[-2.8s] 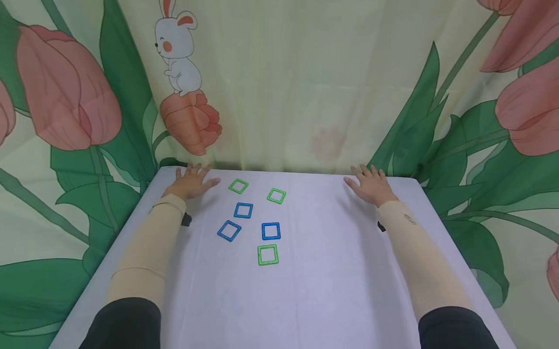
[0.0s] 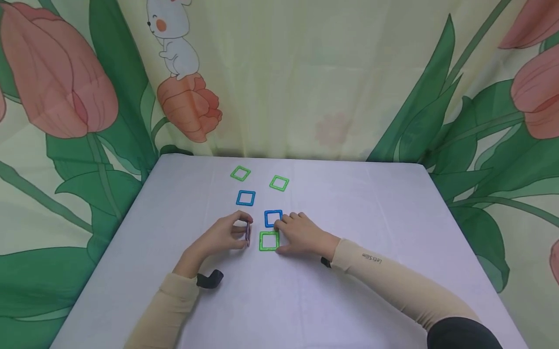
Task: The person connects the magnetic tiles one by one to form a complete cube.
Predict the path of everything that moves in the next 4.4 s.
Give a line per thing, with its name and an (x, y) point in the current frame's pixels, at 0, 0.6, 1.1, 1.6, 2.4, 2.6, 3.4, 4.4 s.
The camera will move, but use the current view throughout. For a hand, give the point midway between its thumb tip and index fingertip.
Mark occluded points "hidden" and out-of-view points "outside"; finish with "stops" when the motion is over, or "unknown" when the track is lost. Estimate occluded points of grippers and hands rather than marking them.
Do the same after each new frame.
left hand: (252, 233) (262, 237) stops
right hand: (278, 242) (279, 240) (278, 240) (275, 214) (280, 212) (282, 213) (279, 212) (275, 221)

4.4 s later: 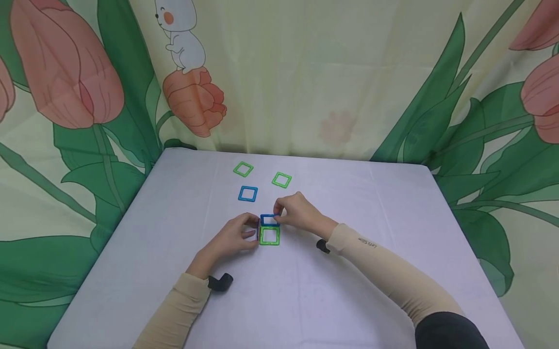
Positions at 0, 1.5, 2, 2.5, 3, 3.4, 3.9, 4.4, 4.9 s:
blue square magnetic tile: (248, 194) (248, 194) (248, 194) (248, 194) (248, 194) (245, 193) (250, 194) (273, 186) (292, 213)
right hand: (277, 218) (277, 221) (272, 205) (263, 193) (253, 191) (252, 193) (256, 194) (277, 191) (294, 215)

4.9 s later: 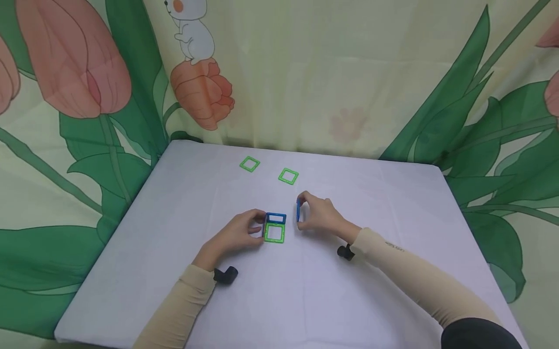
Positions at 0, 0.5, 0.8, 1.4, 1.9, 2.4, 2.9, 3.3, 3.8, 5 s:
blue square magnetic tile: (299, 210) (290, 227) (287, 227) stops
green square magnetic tile: (288, 176) (288, 176) (288, 176) (288, 176) (288, 176) (288, 176) (288, 176) (287, 175) (287, 170) (294, 191)
right hand: (301, 213) (293, 231) (289, 232) (288, 233) (291, 229) (301, 193) (297, 175) (295, 174) (294, 173) (306, 194)

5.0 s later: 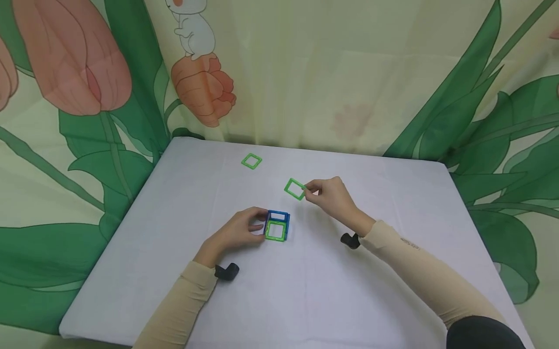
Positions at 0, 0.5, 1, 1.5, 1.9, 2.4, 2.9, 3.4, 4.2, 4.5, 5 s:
green square magnetic tile: (295, 189) (278, 218) (275, 236) stops
left hand: (269, 227) (269, 226) (268, 227) (267, 228) (268, 228) (271, 225) (271, 225) (273, 225) (253, 166) stops
right hand: (308, 192) (293, 221) (287, 238) (283, 236) (284, 235) (286, 236) (287, 224) (290, 228) stops

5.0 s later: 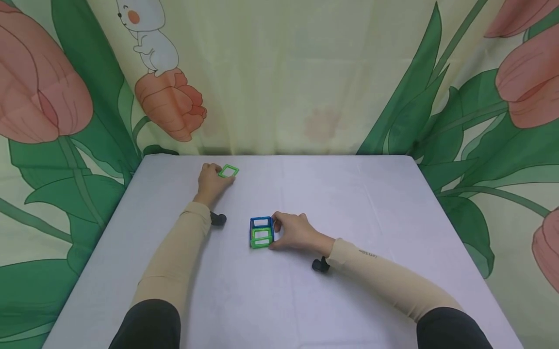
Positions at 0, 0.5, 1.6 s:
green square magnetic tile: (228, 172) (230, 176) (259, 220)
left hand: (228, 173) (227, 179) (258, 223)

